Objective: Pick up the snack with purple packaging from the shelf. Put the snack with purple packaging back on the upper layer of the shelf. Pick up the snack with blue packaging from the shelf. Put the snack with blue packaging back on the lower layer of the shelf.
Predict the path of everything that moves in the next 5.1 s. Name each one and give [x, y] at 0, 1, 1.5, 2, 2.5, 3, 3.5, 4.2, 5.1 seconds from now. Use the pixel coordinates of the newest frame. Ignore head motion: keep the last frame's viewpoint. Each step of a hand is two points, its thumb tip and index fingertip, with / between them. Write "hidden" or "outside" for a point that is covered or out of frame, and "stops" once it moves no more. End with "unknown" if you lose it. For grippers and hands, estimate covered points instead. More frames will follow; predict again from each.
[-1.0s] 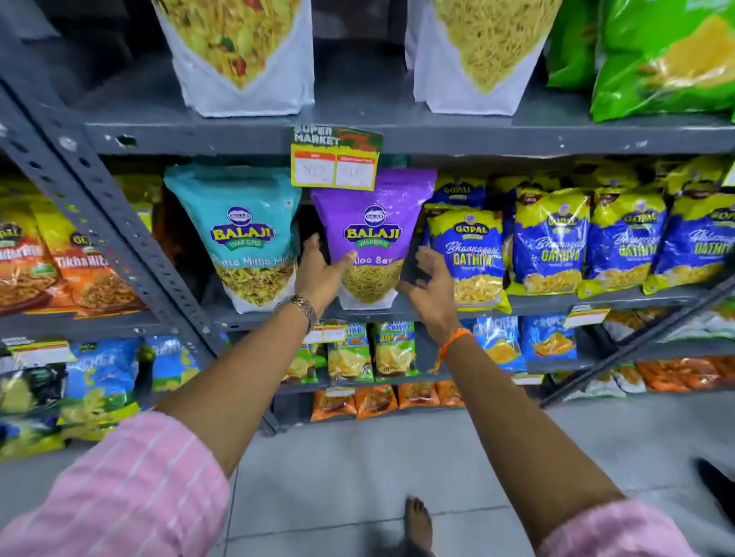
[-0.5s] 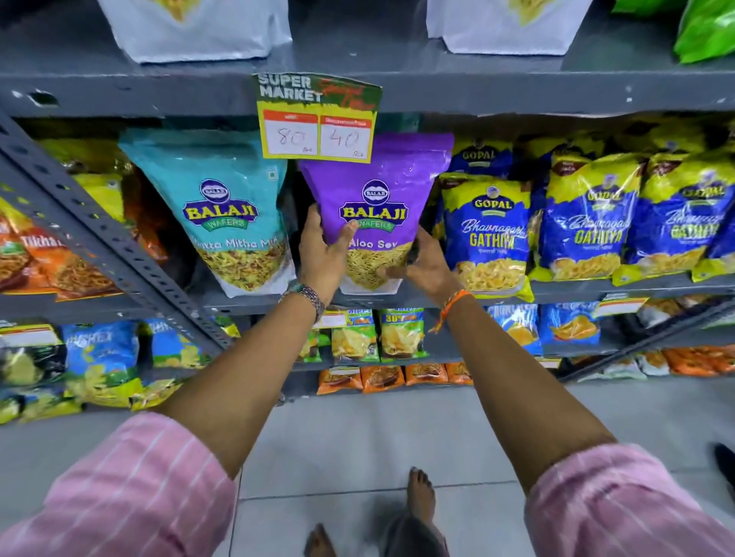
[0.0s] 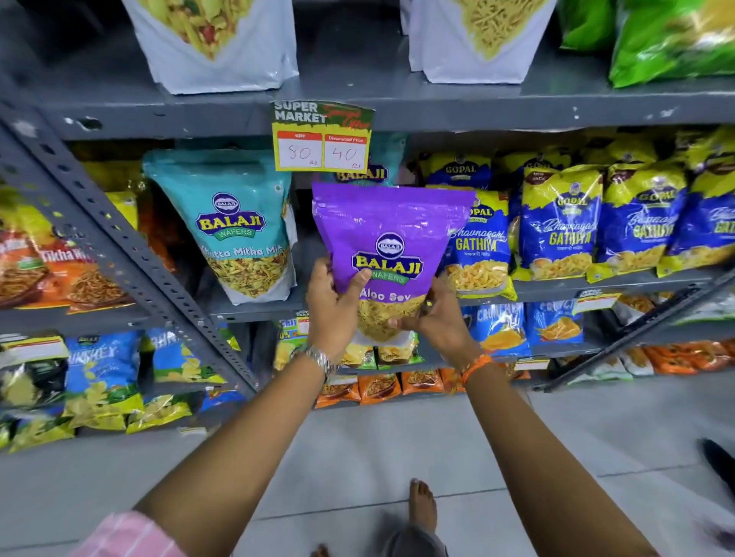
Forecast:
purple Balaji Aloo Sev pouch: [388, 269] outside outside outside outside stops
teal-blue Balaji Khatta Mitha Mix pouch: [212, 32] [212, 32] [212, 32] [212, 32] outside outside outside [272, 239] [362, 232]
left hand: [367, 272]/[349, 258] outside outside outside outside outside outside [280, 312]/[232, 246] [362, 271]/[333, 236]
right hand: [389, 326]/[402, 286] outside outside outside [196, 17]/outside outside outside [302, 294]/[312, 243] [380, 267]/[387, 245]

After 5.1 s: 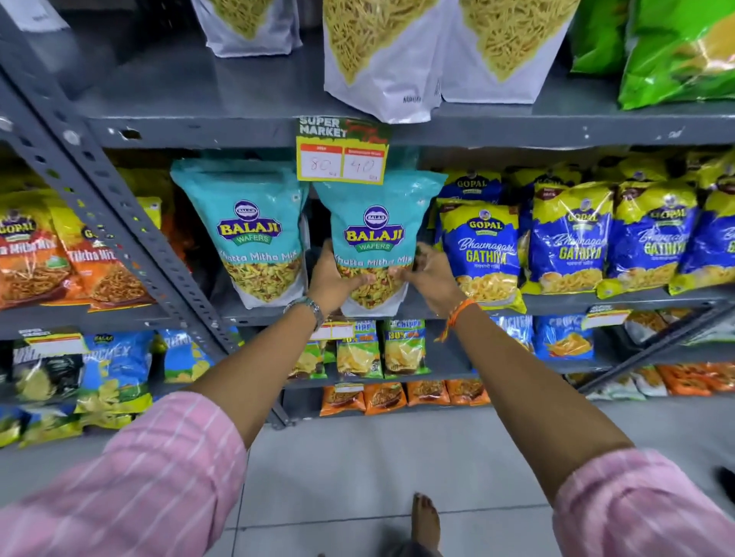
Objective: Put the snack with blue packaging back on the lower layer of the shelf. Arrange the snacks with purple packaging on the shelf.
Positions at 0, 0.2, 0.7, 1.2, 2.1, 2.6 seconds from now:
purple Balaji Aloo Sev pouch: [385, 40] [385, 40] [385, 40] [385, 40] outside outside
left hand: [373, 279]/[346, 245] [373, 275]/[348, 239] [369, 291]/[331, 250] outside outside outside
right hand: [391, 276]/[398, 255] [393, 272]/[402, 251] [412, 253]/[448, 220] [401, 4]/outside [218, 4]/outside [212, 4]/outside

